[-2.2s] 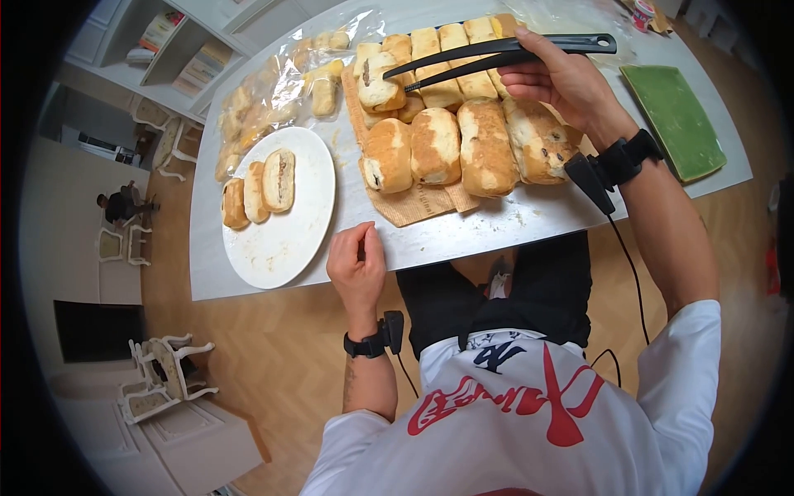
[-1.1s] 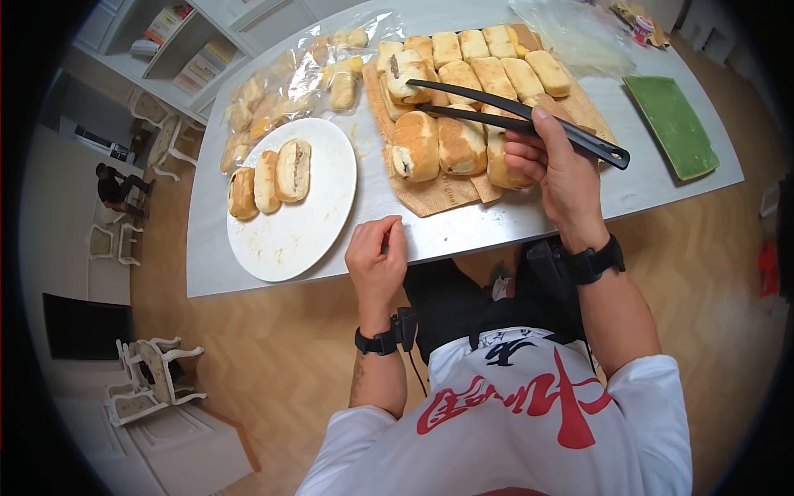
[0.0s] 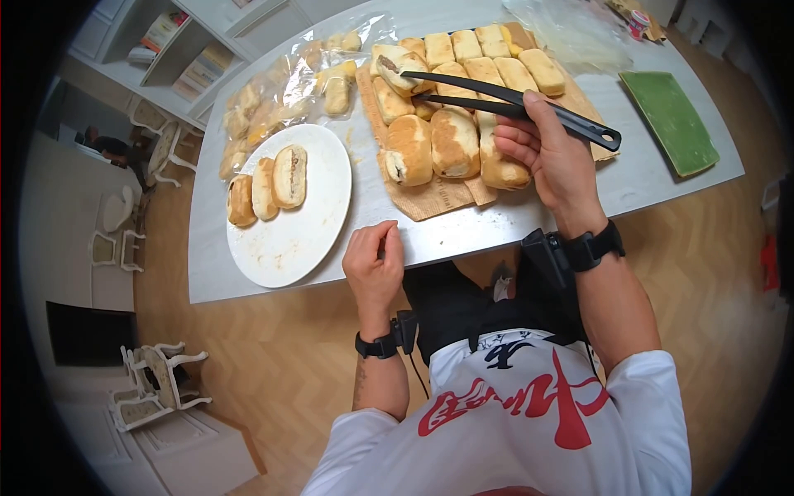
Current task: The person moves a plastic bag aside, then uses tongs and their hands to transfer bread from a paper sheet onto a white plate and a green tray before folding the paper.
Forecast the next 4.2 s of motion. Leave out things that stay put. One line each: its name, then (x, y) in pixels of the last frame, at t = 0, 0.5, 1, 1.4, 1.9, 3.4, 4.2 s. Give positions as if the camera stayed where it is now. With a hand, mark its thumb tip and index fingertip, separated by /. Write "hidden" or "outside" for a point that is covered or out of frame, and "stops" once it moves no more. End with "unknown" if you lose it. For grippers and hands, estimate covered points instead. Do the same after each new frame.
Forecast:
black tongs: (514, 104) (518, 99) (525, 95) (546, 77) (513, 40) (564, 57) (631, 130)
small filled bread roll: (402, 71) (408, 63) (415, 59) (410, 57) (405, 63) (317, 87) (319, 165)
left hand: (392, 230)/(393, 225) (364, 195)/(362, 183) (381, 104)/(378, 88) (387, 88)/(384, 74) (385, 77)/(369, 68) (323, 101)/(287, 80) (332, 186)/(304, 165)
right hand: (531, 95)/(516, 101) (539, 90)/(522, 95) (549, 89)/(534, 90) (583, 72)/(565, 70) (528, 25)/(515, 46) (623, 67)/(594, 65) (672, 160)/(651, 150)

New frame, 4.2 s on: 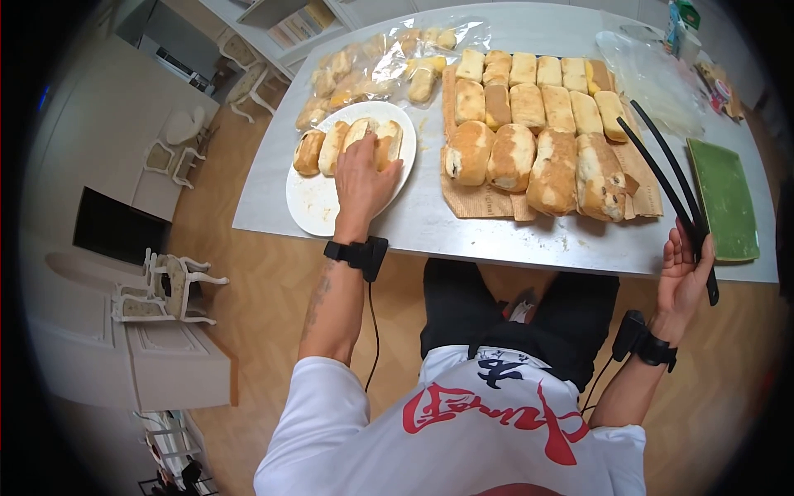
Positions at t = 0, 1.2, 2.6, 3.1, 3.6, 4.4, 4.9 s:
black tongs: (679, 196) (666, 196) (676, 198) (683, 193) (736, 198) (711, 162) (710, 169)
left hand: (394, 165)/(374, 138) (390, 159)/(382, 130) (435, 203)/(434, 201) (433, 203)/(436, 193) (438, 204)/(439, 200) stops
right hand: (709, 237)/(693, 222) (696, 233)/(680, 216) (705, 242)/(689, 218) (705, 238)/(692, 219) (757, 235)/(750, 223) (725, 147)/(725, 147) (695, 158)/(698, 158)

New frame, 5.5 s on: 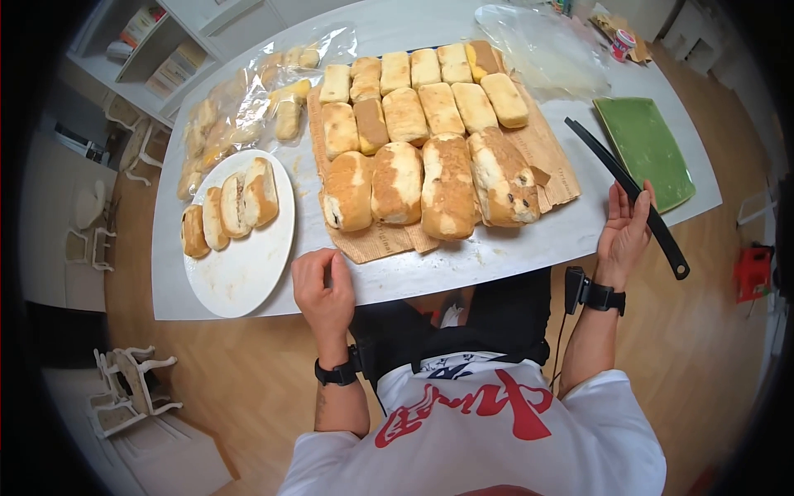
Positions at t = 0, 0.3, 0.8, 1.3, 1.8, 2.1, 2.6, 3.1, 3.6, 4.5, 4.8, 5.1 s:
black tongs: (633, 192) (619, 191) (607, 190) (607, 189) (610, 191) (610, 191) (610, 190) (615, 180) (566, 188) (500, 185) (532, 173) (562, 164)
left hand: (337, 258)/(336, 257) (330, 259)/(329, 253) (325, 259)/(294, 232) (319, 262)/(266, 242) (342, 269)/(331, 236) (394, 283)/(402, 255) (343, 271)/(337, 247) stops
right hand: (647, 195)/(643, 179) (616, 184)/(620, 170) (604, 182)/(608, 172) (605, 184)/(609, 172) (603, 183)/(609, 171) (602, 183)/(608, 171) (601, 183)/(608, 170) (615, 187)/(625, 166) (555, 197)/(570, 159) (482, 199)/(498, 149) (514, 183)/(531, 142) (547, 172)/(561, 141)

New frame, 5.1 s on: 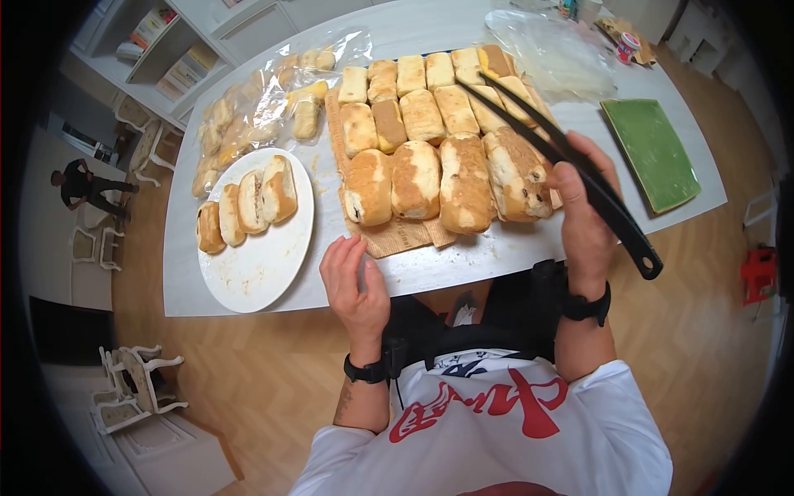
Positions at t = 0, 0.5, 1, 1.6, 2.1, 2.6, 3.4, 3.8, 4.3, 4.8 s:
black tongs: (571, 161) (649, 170) (637, 195) (616, 196) (604, 203) (620, 213) (442, 241) (327, 272) (279, 287) (282, 286)
large raisin bread roll: (517, 175) (517, 175) (517, 175) (517, 175) (514, 179) (538, 177) (317, 236) (236, 274) (218, 287) (212, 287)
left hand: (364, 263)/(362, 242) (367, 263)/(363, 242) (375, 268)/(372, 244) (442, 280)/(445, 263) (483, 281)/(487, 260) (511, 274)/(510, 244) (334, 323)/(304, 280) (256, 325)/(218, 315) (237, 306)/(199, 311) (231, 307)/(188, 302)
right hand: (557, 168)/(570, 140) (685, 179)/(663, 170) (680, 196)/(658, 196) (654, 189)/(629, 195) (638, 200)/(615, 206) (658, 220)/(641, 213) (512, 229)/(483, 230) (349, 259)/(346, 256) (285, 278)/(287, 277) (284, 284)/(286, 278)

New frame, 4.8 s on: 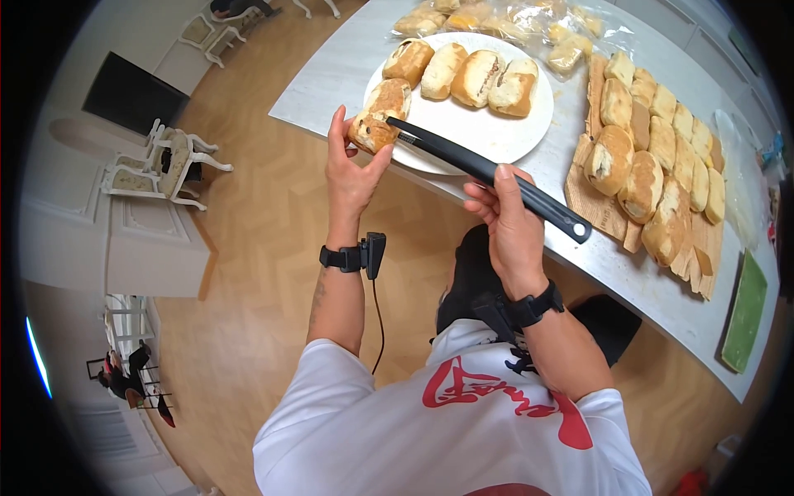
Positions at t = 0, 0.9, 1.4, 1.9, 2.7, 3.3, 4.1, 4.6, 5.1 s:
black tongs: (489, 171) (493, 174) (498, 175) (497, 180) (541, 211) (557, 225) (568, 199) (529, 197) (555, 214)
large raisin bread roll: (380, 115) (383, 113) (388, 112) (389, 110) (390, 112) (404, 113) (434, 117) (409, 111) (393, 107)
left hand: (388, 148)/(340, 110) (386, 145)/(339, 105) (387, 144)/(349, 111) (385, 145)/(350, 112) (386, 145)/(359, 117) (394, 152)/(372, 130) (452, 146)/(422, 107) (414, 141)/(395, 100) (387, 132)/(372, 89)
right hand: (502, 170)/(493, 167) (493, 173)/(491, 160) (495, 172)/(493, 159) (491, 178)/(490, 164) (541, 213)/(540, 194) (553, 229)/(552, 207) (546, 196)/(554, 176) (512, 194)/(514, 176) (548, 218)/(551, 197)

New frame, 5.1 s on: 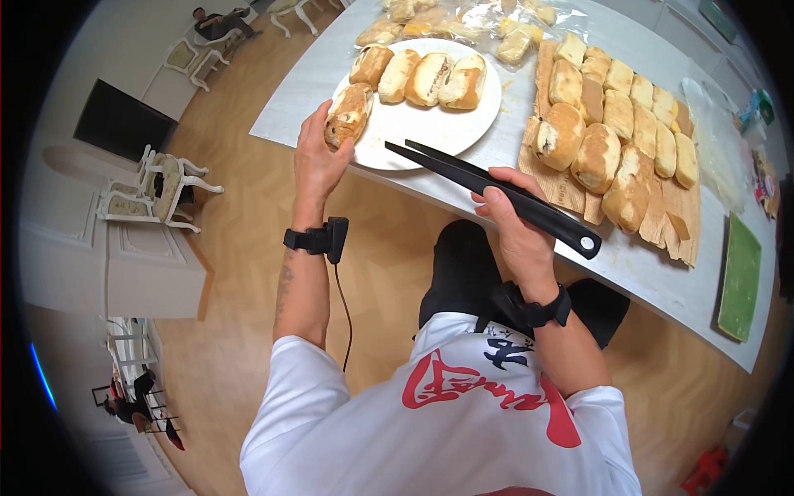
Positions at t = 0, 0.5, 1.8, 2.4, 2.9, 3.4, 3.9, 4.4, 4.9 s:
black tongs: (496, 190) (531, 203) (727, 277) (709, 266) (701, 265) (695, 273) (691, 273) (692, 266) (693, 252)
left hand: (346, 137)/(329, 100) (340, 137)/(327, 97) (352, 138)/(323, 105) (370, 137)/(336, 99) (515, 172)/(523, 120) (590, 237)/(610, 219) (609, 227)/(647, 211) (616, 219)/(648, 192) (619, 217)/(652, 191)
right hand: (488, 193)/(491, 174) (534, 210)/(537, 189) (750, 306)/(739, 289) (736, 283)/(719, 273) (727, 275)/(710, 270) (721, 286)/(699, 280) (718, 289)/(694, 281) (720, 283)/(694, 273) (717, 261)/(694, 254)

